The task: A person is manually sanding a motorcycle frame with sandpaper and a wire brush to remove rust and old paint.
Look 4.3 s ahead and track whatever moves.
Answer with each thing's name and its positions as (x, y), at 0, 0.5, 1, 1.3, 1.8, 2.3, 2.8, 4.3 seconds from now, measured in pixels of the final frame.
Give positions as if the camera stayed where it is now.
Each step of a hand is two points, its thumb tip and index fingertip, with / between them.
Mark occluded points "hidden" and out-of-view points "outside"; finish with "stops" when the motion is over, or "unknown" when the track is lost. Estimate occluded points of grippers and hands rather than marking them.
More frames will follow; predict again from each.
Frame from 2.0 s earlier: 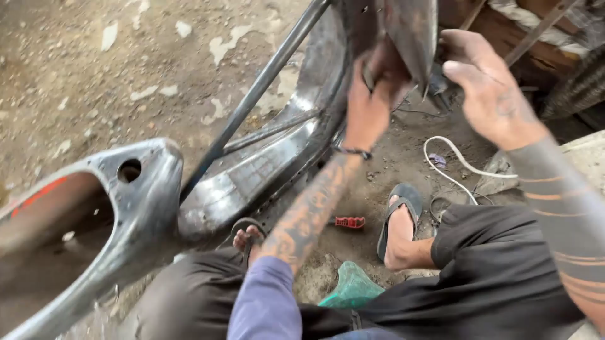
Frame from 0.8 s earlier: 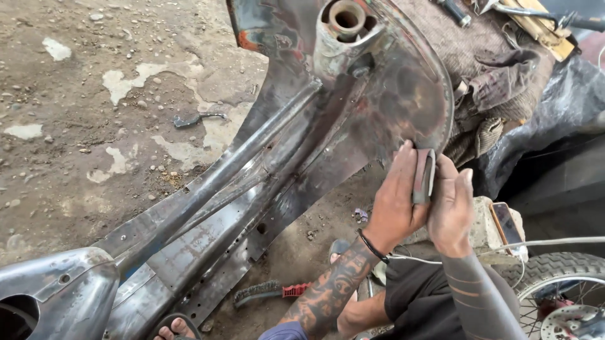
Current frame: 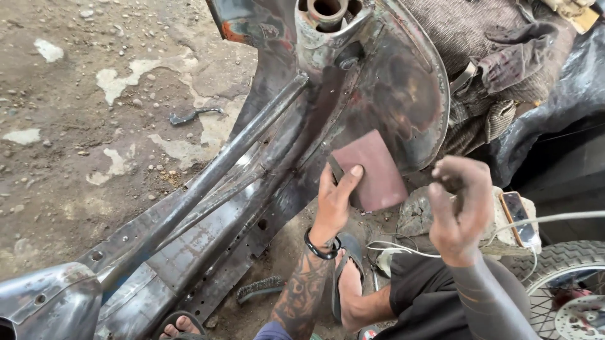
folded reddish sandpaper: (372, 171) (374, 187) (395, 167) (404, 177) (387, 166) (380, 153) (375, 151) (363, 139)
grey rubber sanding pad: (340, 176) (348, 184) (396, 169) (392, 165) (385, 159) (380, 155) (375, 152) (363, 141)
left hand: (360, 169)/(360, 159) (371, 180)/(367, 177) (394, 174)/(386, 148) (398, 178)/(405, 158) (384, 167)/(386, 147) (372, 162)/(376, 136) (368, 160)/(372, 135) (355, 153)/(361, 124)
right hand: (436, 183)/(441, 165) (371, 208)/(390, 176) (438, 165)/(459, 137) (436, 163)/(451, 135) (441, 159)/(456, 131) (430, 159)/(451, 133) (431, 162)/(448, 135) (423, 169)/(431, 153)

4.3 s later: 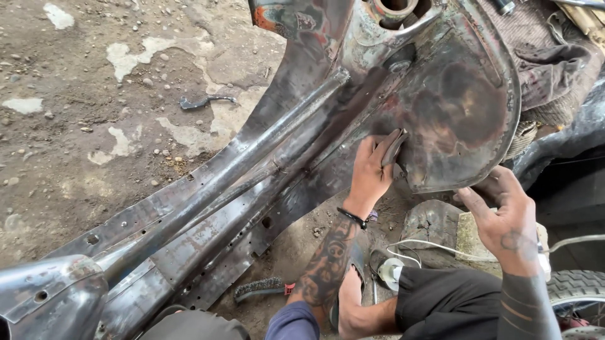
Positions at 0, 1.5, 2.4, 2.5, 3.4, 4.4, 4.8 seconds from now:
folded reddish sandpaper: (393, 148) (451, 115) (411, 151) (437, 160) (425, 166) (420, 184) (411, 179)
grey rubber sanding pad: (393, 150) hidden (410, 154) hidden hidden hidden hidden
left hand: (383, 162)/(394, 132) (455, 115)/(443, 92) (416, 155)/(413, 135) (444, 165)/(443, 141) (428, 165)/(421, 173) (426, 186)/(416, 195) (413, 178)/(413, 183)
right hand: (461, 188)/(470, 171) (444, 201)/(448, 192) (442, 203)/(446, 201) (440, 205)/(447, 203) (442, 207)/(446, 205) stops

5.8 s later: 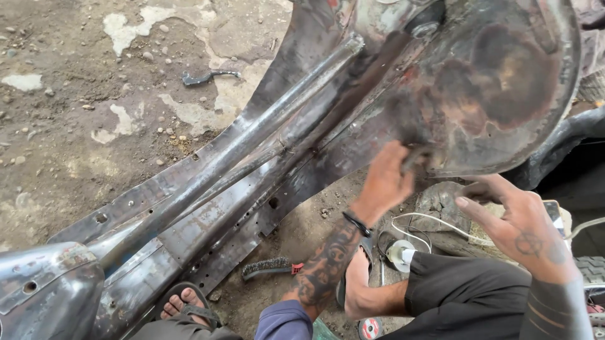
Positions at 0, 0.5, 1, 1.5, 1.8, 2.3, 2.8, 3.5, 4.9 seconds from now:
folded reddish sandpaper: (417, 158) (394, 136) (375, 143) (386, 179) (414, 133) (402, 134) (382, 150) (426, 139) (395, 182)
left hand: (409, 163)/(419, 161) (400, 137)/(403, 124) (383, 147)/(380, 142) (389, 176)/(386, 175) (417, 141)/(417, 135) (404, 138)/(404, 132) (385, 153)/(382, 154) (430, 145)/(431, 132) (392, 185)/(398, 175)

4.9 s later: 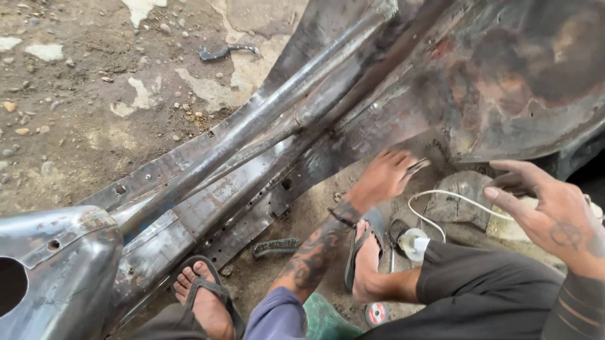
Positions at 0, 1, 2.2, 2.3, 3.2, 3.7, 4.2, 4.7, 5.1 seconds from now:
folded reddish sandpaper: (414, 168) (465, 105) (468, 87) (413, 98) (467, 71) (444, 77) (406, 89) (406, 103) (462, 111)
left hand: (410, 172)/(418, 161) (469, 111)/(465, 95) (464, 90)/(457, 84) (408, 104)/(408, 96) (455, 83)/(457, 61) (433, 101)/(427, 84) (393, 106)/(398, 95) (397, 115)/(401, 102) (456, 121)/(456, 103)
right hand: (488, 190)/(491, 166) (481, 195)/(482, 170) (486, 199)/(490, 172) (485, 195)/(488, 172) (487, 202)/(481, 174) (477, 209)/(473, 177) (469, 211)/(465, 179) (461, 207)/(459, 175) (457, 209)/(456, 171)

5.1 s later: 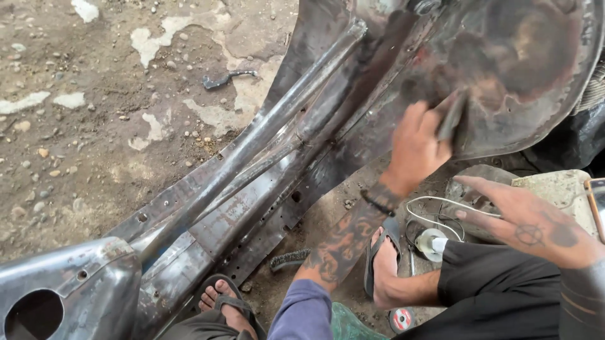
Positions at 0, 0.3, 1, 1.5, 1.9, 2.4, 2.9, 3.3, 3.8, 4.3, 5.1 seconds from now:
folded reddish sandpaper: (452, 117) (452, 120) (466, 216) (536, 199) (562, 197) (566, 189) (566, 196) (572, 201) (549, 202) (468, 211) (435, 185)
grey rubber sanding pad: hidden hidden (466, 218) (539, 191) (557, 184) (561, 176) (563, 183) (569, 188) (545, 189) (466, 211) (412, 182)
left hand: (447, 127)/(445, 110) (452, 125)/(452, 118) (467, 229)/(458, 218) (533, 273)/(540, 172) (504, 216)/(495, 124) (459, 143)/(445, 96) (494, 120)/(481, 40) (415, 157)/(406, 114) (458, 183)/(435, 124) (472, 229)/(491, 206) (429, 200)/(427, 176)
right hand: (457, 214)/(454, 176) (453, 221)/(447, 184) (476, 226)/(477, 185) (535, 201)/(538, 194) (581, 190)/(587, 177) (585, 181)/(593, 166) (584, 189)/(591, 173) (592, 195)/(599, 177) (565, 195)/(570, 178) (470, 213)/(473, 198) (451, 200)/(456, 190)

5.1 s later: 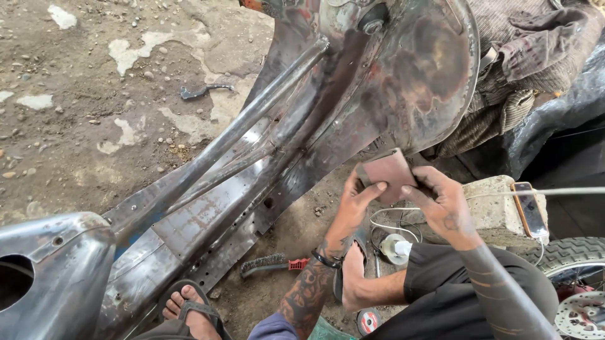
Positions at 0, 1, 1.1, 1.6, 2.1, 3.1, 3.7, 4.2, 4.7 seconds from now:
folded reddish sandpaper: (389, 176) (396, 154) (384, 155) (401, 180) (401, 178) (404, 175) (407, 186) (388, 200) (399, 196)
grey rubber sanding pad: (371, 174) (395, 156) (379, 154) (380, 175) (377, 181) (401, 217) (378, 221) (362, 213) (368, 217)
left hand: (384, 187)/(382, 168) (388, 167)/(394, 138) (385, 163)/(389, 142) (389, 177)/(386, 172) (374, 173)/(381, 168) (398, 202)/(396, 196) (370, 194)/(380, 197) (355, 189)/(367, 198) (358, 196)/(363, 198)
right hand: (403, 188)/(407, 180) (405, 195)/(409, 162) (408, 191)/(412, 159) (416, 191)/(412, 179) (411, 185)/(413, 180) (403, 206)/(402, 159) (412, 195)/(390, 180) (420, 216)/(407, 211) (412, 195)/(420, 208)

